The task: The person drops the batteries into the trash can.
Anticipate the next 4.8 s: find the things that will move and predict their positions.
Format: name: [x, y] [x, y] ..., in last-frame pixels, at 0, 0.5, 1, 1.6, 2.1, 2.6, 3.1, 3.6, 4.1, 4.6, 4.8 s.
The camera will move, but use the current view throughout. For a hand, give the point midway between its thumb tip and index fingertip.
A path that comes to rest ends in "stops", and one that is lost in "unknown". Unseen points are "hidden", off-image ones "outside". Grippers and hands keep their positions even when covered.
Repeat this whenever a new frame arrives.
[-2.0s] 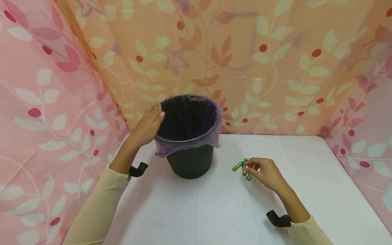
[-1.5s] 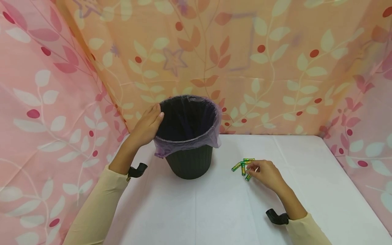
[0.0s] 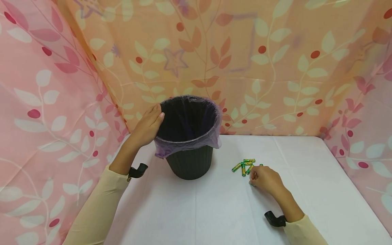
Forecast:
green and gold battery: [251, 180] [252, 178] [251, 179] [251, 179] [250, 179] [249, 177] [248, 173] [245, 169] [243, 157] [237, 142] [234, 139]
right hand: [251, 183] [253, 182] [253, 184] [254, 185] [254, 184] [253, 182] [250, 179] [248, 174] [246, 161] [241, 148] [237, 144]

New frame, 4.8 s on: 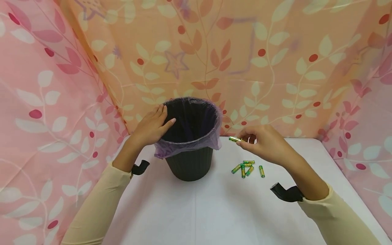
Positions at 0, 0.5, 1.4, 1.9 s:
green and gold battery: [235, 140] [226, 132] [211, 123] hidden
right hand: [238, 145] [229, 137] [214, 127] unknown

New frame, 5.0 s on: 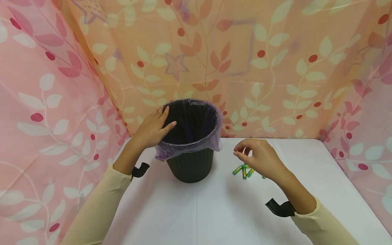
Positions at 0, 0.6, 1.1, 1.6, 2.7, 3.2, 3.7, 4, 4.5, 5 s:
right hand: [235, 155] [241, 165] [244, 169] [247, 172] [259, 170] [262, 172] [263, 174] stops

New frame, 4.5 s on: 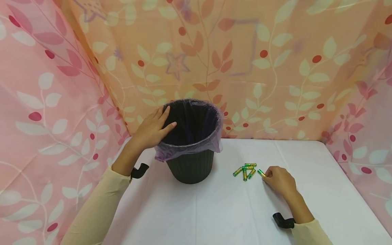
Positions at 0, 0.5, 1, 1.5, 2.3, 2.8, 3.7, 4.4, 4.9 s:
green and gold battery: [262, 174] [262, 174] [259, 169] [257, 166] [250, 161] [246, 152] [229, 129] [213, 121] hidden
right hand: [266, 180] [266, 178] [263, 171] [257, 167] [251, 162] [246, 152] [228, 128] [210, 119] unknown

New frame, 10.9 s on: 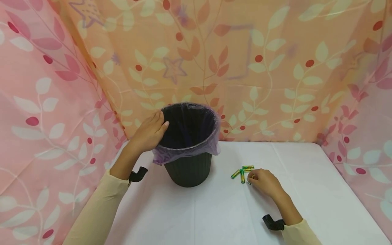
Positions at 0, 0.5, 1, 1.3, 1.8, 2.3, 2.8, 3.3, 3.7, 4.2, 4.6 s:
green and gold battery: [250, 180] [253, 180] [254, 179] [254, 180] [250, 173] [248, 171] [248, 170] [245, 167] [241, 164] [235, 151] [227, 139]
right hand: [248, 182] [255, 184] [257, 185] [258, 185] [254, 179] [250, 174] [248, 173] [246, 171] [242, 167] [237, 155] [229, 142]

